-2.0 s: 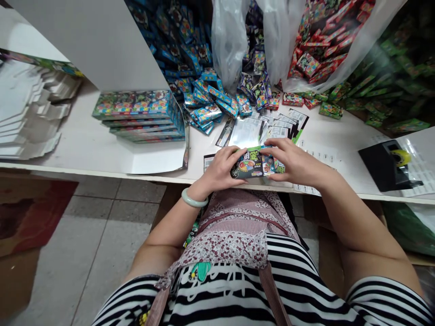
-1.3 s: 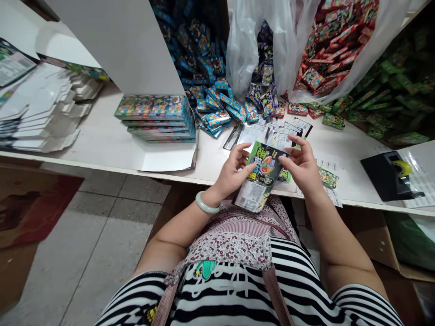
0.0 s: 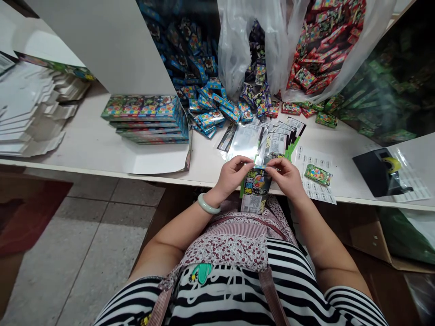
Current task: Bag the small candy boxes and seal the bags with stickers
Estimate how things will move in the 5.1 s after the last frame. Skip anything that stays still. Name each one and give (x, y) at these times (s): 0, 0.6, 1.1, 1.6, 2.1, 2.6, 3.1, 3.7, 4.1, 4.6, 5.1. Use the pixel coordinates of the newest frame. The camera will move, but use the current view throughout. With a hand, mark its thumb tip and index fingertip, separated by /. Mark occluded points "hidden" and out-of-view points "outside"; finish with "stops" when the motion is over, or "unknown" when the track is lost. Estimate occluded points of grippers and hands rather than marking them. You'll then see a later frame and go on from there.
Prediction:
left hand: (255, 163)/(253, 162) (253, 158)/(246, 161) (254, 161)/(246, 162) (251, 164)/(248, 168) (252, 173)/(252, 169) (253, 169)/(253, 167) stops
right hand: (264, 166)/(269, 165) (262, 164)/(267, 165) (260, 164)/(268, 165) (265, 164)/(268, 170) (269, 173)/(267, 173) (286, 156)/(281, 153) (297, 148)/(295, 143) (300, 146)/(297, 144) (297, 147)/(294, 144) (299, 148)/(300, 148) (301, 141)/(307, 144)

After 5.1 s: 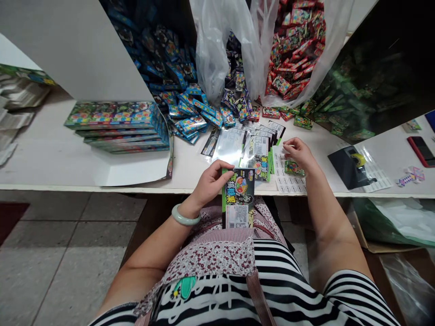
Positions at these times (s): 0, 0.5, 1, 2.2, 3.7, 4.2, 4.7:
black and green printed candy pouch: (238, 197) (244, 199) (249, 198) (247, 199) (125, 115) (120, 113) (114, 110)
left hand: (234, 172)/(233, 170) (238, 171)/(237, 171) (237, 167)/(236, 171) (240, 176)/(233, 171) (113, 117)/(112, 107) unknown
right hand: (281, 144)/(287, 146) (240, 171)/(248, 169) (235, 167)/(244, 164) (236, 172)/(237, 168) (254, 166)/(256, 165) (317, 162)/(318, 162) (304, 160)/(304, 156)

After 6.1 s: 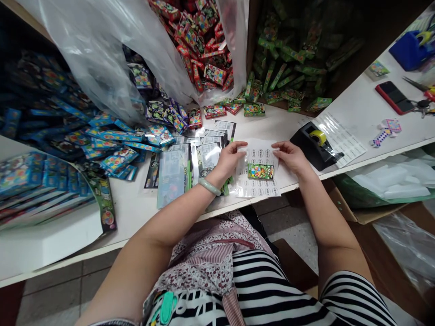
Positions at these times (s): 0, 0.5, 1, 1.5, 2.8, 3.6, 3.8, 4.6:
left hand: (245, 153)/(246, 145) (245, 155)/(246, 147) (248, 154)/(248, 151) (250, 155)/(249, 152) (251, 159)/(248, 155) (249, 155)/(247, 159) (247, 156)/(245, 157) (243, 154)/(242, 153)
right hand: (272, 152)/(272, 147) (272, 155)/(272, 148) (272, 153)/(274, 151) (272, 154)/(276, 154) (264, 157)/(270, 157) (257, 159)/(262, 159) (256, 159)/(262, 158) (261, 161)/(262, 155)

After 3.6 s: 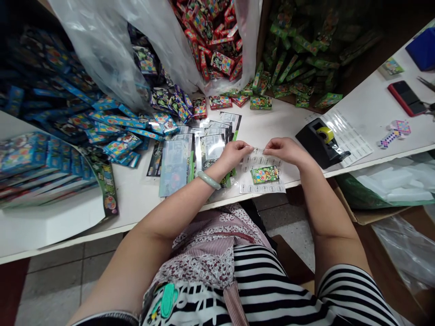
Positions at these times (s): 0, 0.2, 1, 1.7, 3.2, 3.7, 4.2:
handful of green candy boxes: hidden hidden hidden hidden hidden (272, 88) (260, 101)
left hand: (253, 148)/(250, 152) (251, 150)/(249, 151) (247, 147)/(246, 146) (246, 155)/(248, 149) (212, 148)/(219, 148) (218, 152)/(223, 149) (214, 150)/(220, 147)
right hand: (261, 153)/(266, 153) (260, 153)/(265, 153) (264, 155)/(266, 150) (275, 152)/(274, 147) unknown

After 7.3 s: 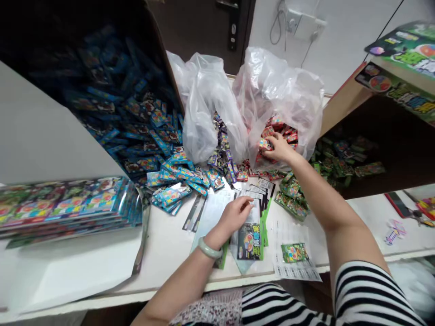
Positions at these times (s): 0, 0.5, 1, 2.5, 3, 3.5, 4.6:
clear plastic bag of red candy boxes: (280, 113) (277, 117) (273, 120) (275, 124) (276, 114) hidden (279, 134)
left hand: (251, 204)/(253, 202) (265, 183)/(266, 178) (247, 134)/(250, 122) (254, 132)/(254, 130) (252, 131)/(257, 130) unknown

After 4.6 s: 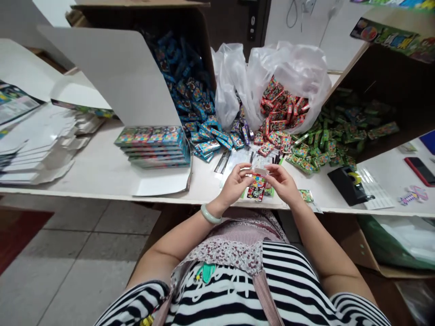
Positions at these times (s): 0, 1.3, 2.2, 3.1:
small red candy box: (257, 185) (255, 234) (256, 231) (255, 230)
left hand: (256, 179)/(250, 167) (256, 228)/(257, 219) (256, 221)/(255, 221) (255, 225)/(256, 223)
right hand: (263, 177)/(265, 171) (253, 224)/(257, 220) (260, 220)/(262, 222) (259, 225)/(260, 227)

